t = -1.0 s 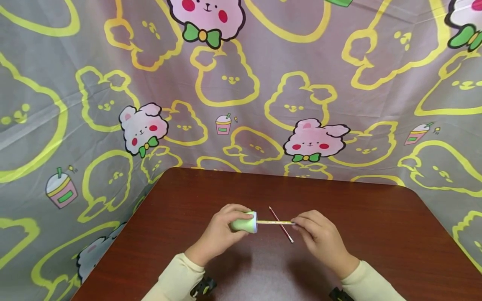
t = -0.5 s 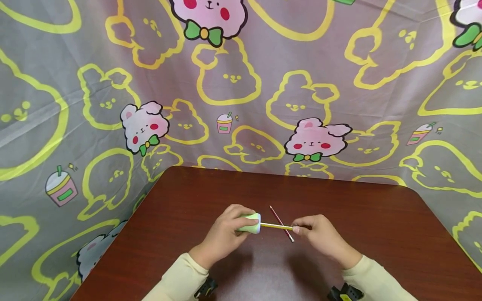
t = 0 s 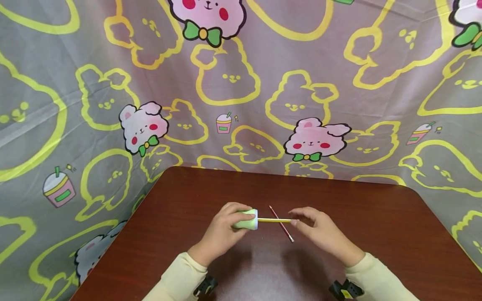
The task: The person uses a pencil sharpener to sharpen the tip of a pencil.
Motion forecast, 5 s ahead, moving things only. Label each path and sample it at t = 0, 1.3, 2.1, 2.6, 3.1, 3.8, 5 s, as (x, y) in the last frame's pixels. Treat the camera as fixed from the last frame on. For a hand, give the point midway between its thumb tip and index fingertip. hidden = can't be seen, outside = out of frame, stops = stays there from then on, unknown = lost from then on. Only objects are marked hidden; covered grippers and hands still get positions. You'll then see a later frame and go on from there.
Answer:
right hand: (290, 218) (290, 226) (288, 218) (291, 222) (294, 226) (289, 231) (291, 224)

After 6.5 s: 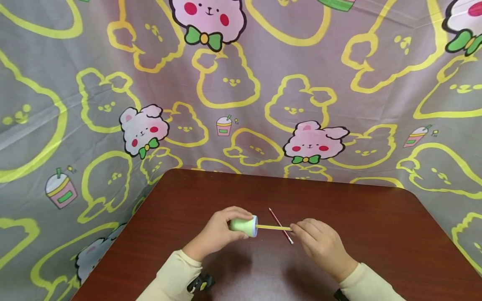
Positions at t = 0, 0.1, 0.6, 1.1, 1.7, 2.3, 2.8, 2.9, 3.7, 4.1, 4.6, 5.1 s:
right hand: (294, 230) (294, 229) (290, 230) (289, 217) (293, 226) (291, 224) (288, 234) (286, 231) (290, 229) (295, 231) (290, 238) (286, 231)

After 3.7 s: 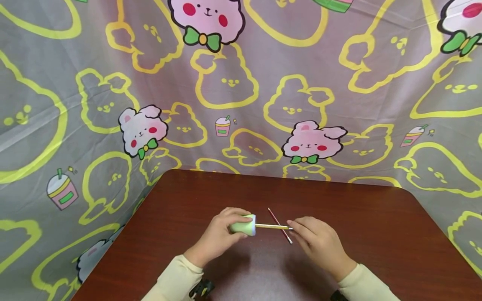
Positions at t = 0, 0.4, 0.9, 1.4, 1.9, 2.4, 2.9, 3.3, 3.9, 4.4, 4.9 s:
right hand: (290, 228) (295, 230) (289, 237) (286, 230) (290, 222) (293, 231) (289, 235) (286, 225) (291, 229) (287, 239) (285, 234)

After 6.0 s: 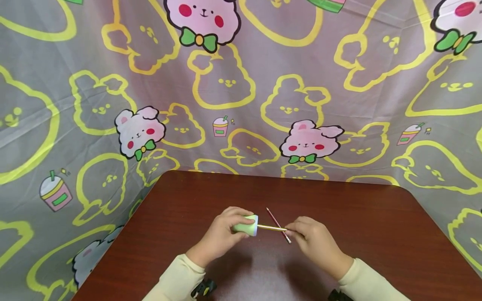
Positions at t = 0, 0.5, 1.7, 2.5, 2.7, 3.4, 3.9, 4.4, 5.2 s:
green pencil sharpener with pale blue cap: (246, 226) (246, 226) (236, 220) (237, 221) stops
yellow pencil: (274, 228) (274, 229) (284, 220) (287, 217) (288, 216) (291, 215) (293, 212) (295, 216) (293, 219)
left hand: (252, 230) (252, 230) (241, 223) stops
right hand: (283, 232) (285, 233) (299, 229) (301, 228) stops

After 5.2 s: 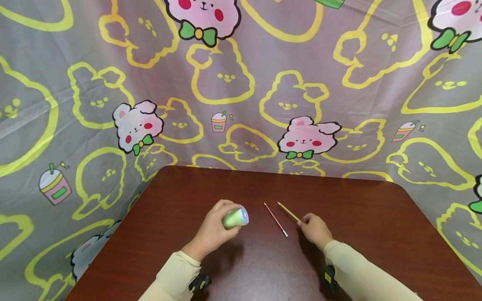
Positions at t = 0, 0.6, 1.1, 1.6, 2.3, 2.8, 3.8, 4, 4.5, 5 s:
green pencil sharpener with pale blue cap: (236, 218) (236, 218) (235, 218) (235, 217) (235, 213) (237, 210) (242, 207) (244, 206) (246, 206) (248, 205)
left hand: (241, 219) (240, 218) (239, 218) (238, 218) (236, 214) (239, 210) (244, 209) (245, 208) (247, 208) (249, 207)

